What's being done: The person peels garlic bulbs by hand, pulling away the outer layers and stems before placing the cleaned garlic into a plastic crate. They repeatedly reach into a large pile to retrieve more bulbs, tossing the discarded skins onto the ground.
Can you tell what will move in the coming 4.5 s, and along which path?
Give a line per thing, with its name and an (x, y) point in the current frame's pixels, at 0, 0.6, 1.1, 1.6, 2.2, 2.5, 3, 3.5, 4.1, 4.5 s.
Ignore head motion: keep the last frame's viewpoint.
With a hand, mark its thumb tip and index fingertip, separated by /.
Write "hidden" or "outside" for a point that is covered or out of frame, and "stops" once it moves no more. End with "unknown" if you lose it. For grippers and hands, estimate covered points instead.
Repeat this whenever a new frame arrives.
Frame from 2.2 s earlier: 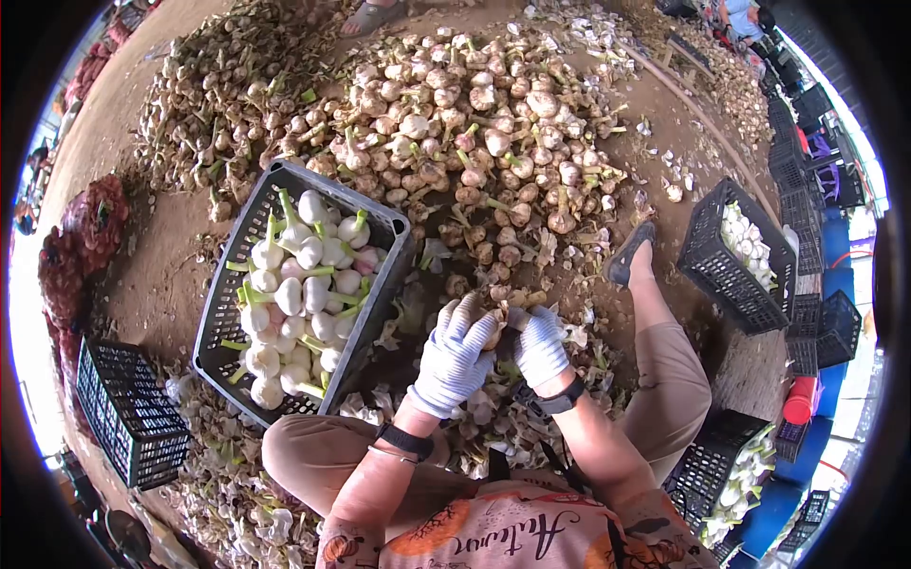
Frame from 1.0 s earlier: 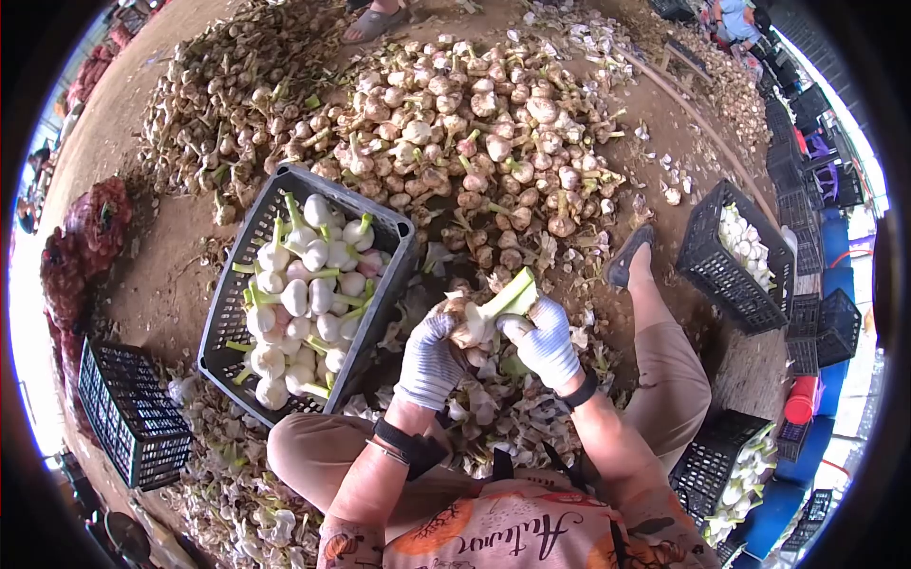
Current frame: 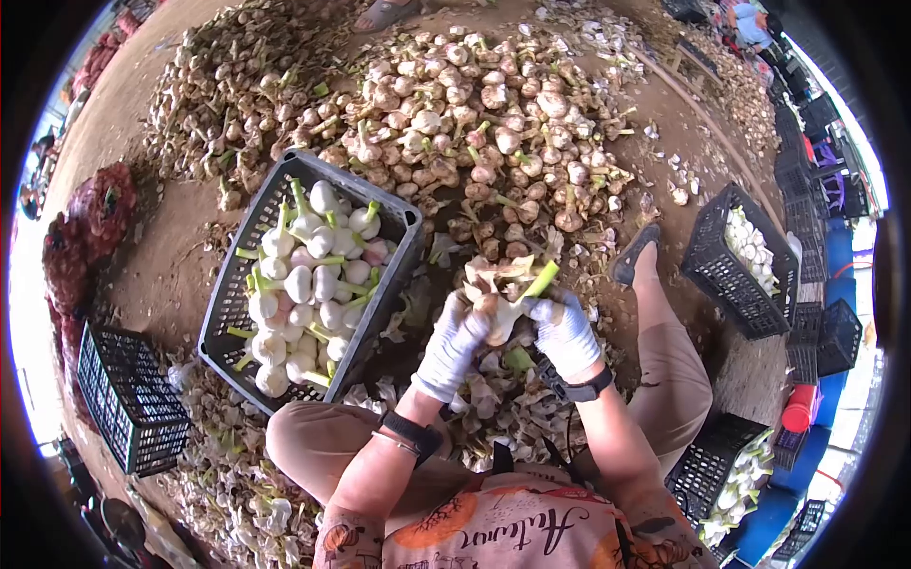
garlic bulb with green stem: (498, 321) (545, 285) (507, 309) (508, 311) (314, 346) stops
garlic bulb with green stem: (568, 219) (568, 219) (568, 219) (568, 219) (568, 219) (566, 198) (486, 297) (486, 316) (483, 331) (489, 322)
left hand: (490, 313)/(483, 289) (458, 324)/(455, 303) (474, 346)/(481, 335) (498, 342)/(492, 332) (506, 380)/(486, 372) (501, 360)/(487, 349) (501, 324)/(475, 282) (498, 336)/(487, 291) (474, 310)/(492, 308) (473, 302)/(495, 308)
right hand: (527, 304)/(517, 296) (570, 272)/(562, 276) (544, 292)/(526, 285) (519, 303)/(508, 300) (513, 236)/(513, 228) (560, 209)/(580, 199) (522, 273)/(510, 278) (515, 301)/(507, 295) (505, 320)/(502, 297) (528, 305)/(530, 283)

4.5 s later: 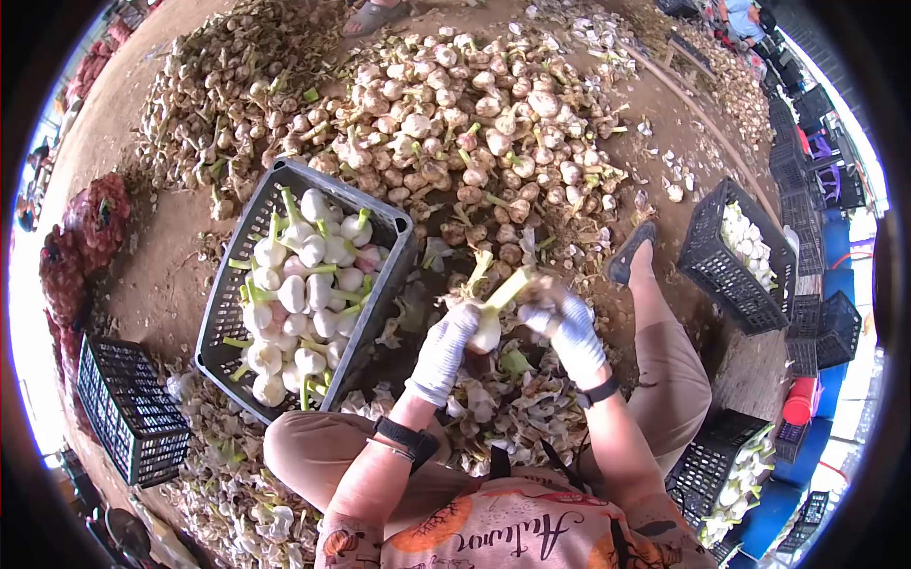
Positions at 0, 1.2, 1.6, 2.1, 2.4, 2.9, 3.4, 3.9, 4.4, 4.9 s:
garlic bulb with green stem: (481, 330) (510, 307) (282, 360) stops
pinkish garlic bulb: hidden hidden (479, 252) (487, 284) (482, 314) (486, 324) (475, 310) (465, 320) (490, 344) (544, 290)
left hand: (465, 309)/(488, 315) (495, 386)/(500, 381) (486, 383)/(490, 376) (483, 332)/(460, 287) (491, 336)/(473, 295) (485, 339)/(482, 306) (488, 328)/(473, 292) (443, 300)/(474, 311) (455, 314)/(443, 291) (490, 366)/(483, 349)
right hand: (521, 311)/(522, 289) (535, 290)/(527, 288) (473, 267)/(470, 250) (511, 274)/(504, 266) (512, 292)/(495, 289) (509, 319)/(501, 300) (496, 319)/(489, 292) (509, 310)/(504, 275) (514, 322)/(507, 317) (557, 297)/(554, 295)

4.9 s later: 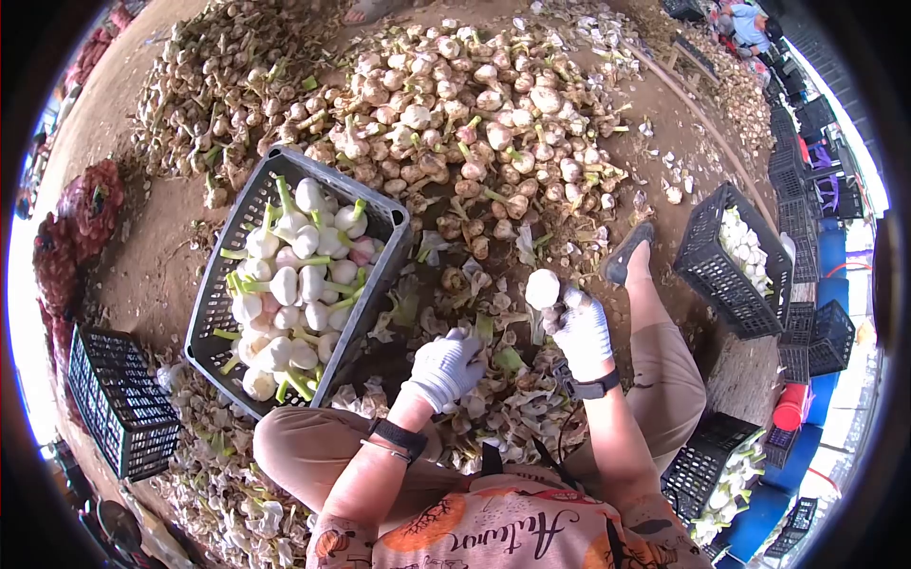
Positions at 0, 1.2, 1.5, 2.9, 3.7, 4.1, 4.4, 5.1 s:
pinkish garlic bulb: (542, 289) (503, 313) (457, 367) hidden (466, 364) (462, 364) (474, 366) (474, 381)
small garlic bulb: hidden hidden hidden (490, 323) (482, 329) (481, 333) (498, 335) (533, 307)
left hand: (486, 364)/(478, 347) (464, 326)/(467, 296) (476, 345)/(481, 333) (489, 354)/(491, 316) (483, 337)/(483, 320) (459, 318)/(483, 322) (494, 337)/(487, 314) (499, 368)/(495, 350)
right hand: (556, 296)/(553, 294) (528, 307)/(521, 313) (508, 291)/(504, 291) (510, 315)/(506, 307) (517, 331)/(507, 317) (502, 326)/(501, 307) (523, 327)/(512, 320) (556, 297)/(548, 298)

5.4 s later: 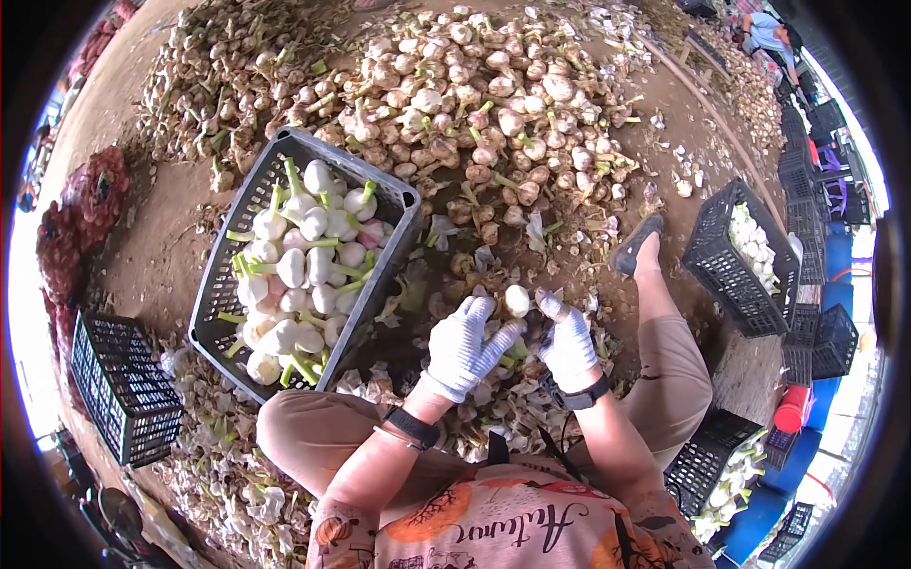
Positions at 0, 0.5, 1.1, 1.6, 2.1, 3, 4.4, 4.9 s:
pinkish garlic bulb: (498, 343) (470, 345) (472, 349) (492, 360) (755, 238) hidden hidden hidden
small garlic bulb: (517, 300) (520, 309) (520, 317) (518, 331) (772, 232) hidden hidden hidden
garlic bulb with green stem: hidden hidden hidden hidden hidden (491, 301) (484, 326) (497, 327)
left hand: (519, 331)/(494, 312) (489, 310)/(494, 317) (488, 324)/(492, 326) (465, 293)/(470, 282) (499, 319)/(502, 309) (503, 319)/(493, 280) (467, 289)/(487, 304) (470, 301)/(468, 284)
right hand: (546, 288)/(535, 297) (552, 297)/(535, 310) (548, 304)/(535, 318) (511, 346)/(506, 326) (761, 245)/(755, 236) (533, 283)/(515, 280) (513, 320)/(503, 298) (526, 311)/(520, 310)

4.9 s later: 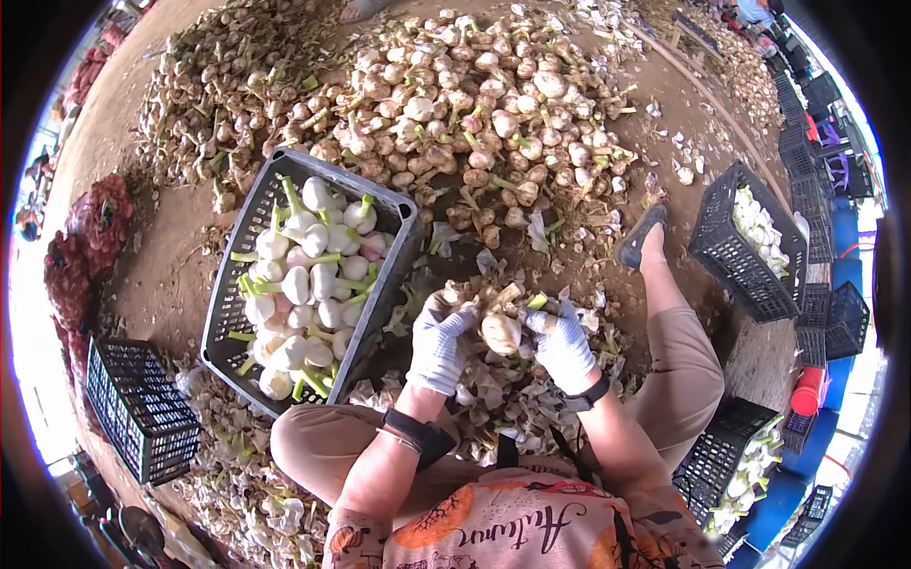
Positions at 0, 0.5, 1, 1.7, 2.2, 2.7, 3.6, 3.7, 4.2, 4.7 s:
garlic bulb with green stem: (500, 333) (544, 295) (529, 346) (450, 338) (462, 358) (459, 334) (469, 343) (475, 344) (472, 357) (487, 361)
small brownish garlic bulb: hidden (490, 234) (490, 234) (490, 234) (490, 234) (475, 299) (493, 318) (494, 322) (497, 334) (505, 303)
left hand: (471, 309)/(468, 292) (469, 319)/(469, 298) (470, 313)/(467, 308) (461, 311)/(461, 294) (480, 340)/(472, 333) (486, 312)/(454, 282) (507, 333)/(485, 281) (511, 341)/(484, 283) (483, 315)/(489, 288) (508, 330)/(480, 281)
right hand: (528, 314)/(522, 314) (563, 287)/(556, 289) (552, 332)/(536, 332) (501, 380)/(485, 358) (498, 270)/(500, 253) (496, 286)/(478, 284) (524, 312)/(515, 299) (519, 312)/(512, 301) (523, 319)/(515, 310) (530, 313)/(518, 302)

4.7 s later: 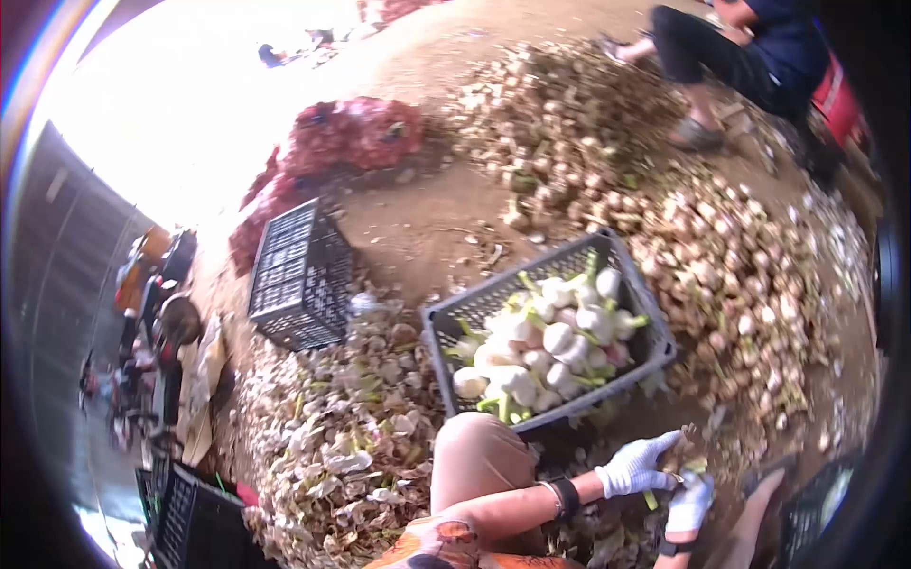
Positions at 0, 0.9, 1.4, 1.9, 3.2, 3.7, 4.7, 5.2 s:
garlic bulb with green stem: (643, 486) (638, 488) (650, 474) (645, 467) hidden hidden hidden hidden
large pale garlic bulb: (790, 308) (790, 308) (790, 308) (790, 308) (790, 308) (790, 308) (789, 310) (760, 344)
left hand: (673, 475)/(682, 432) (675, 470)/(679, 464) (677, 444)/(679, 454) (664, 454)/(670, 435) (671, 457)/(676, 450) (662, 459)/(664, 451) (667, 440)/(661, 433) (664, 451)/(666, 446)
right hand: (683, 475)/(682, 463) (677, 486)/(680, 465) (716, 462)/(710, 458) (694, 459)/(684, 453) unknown

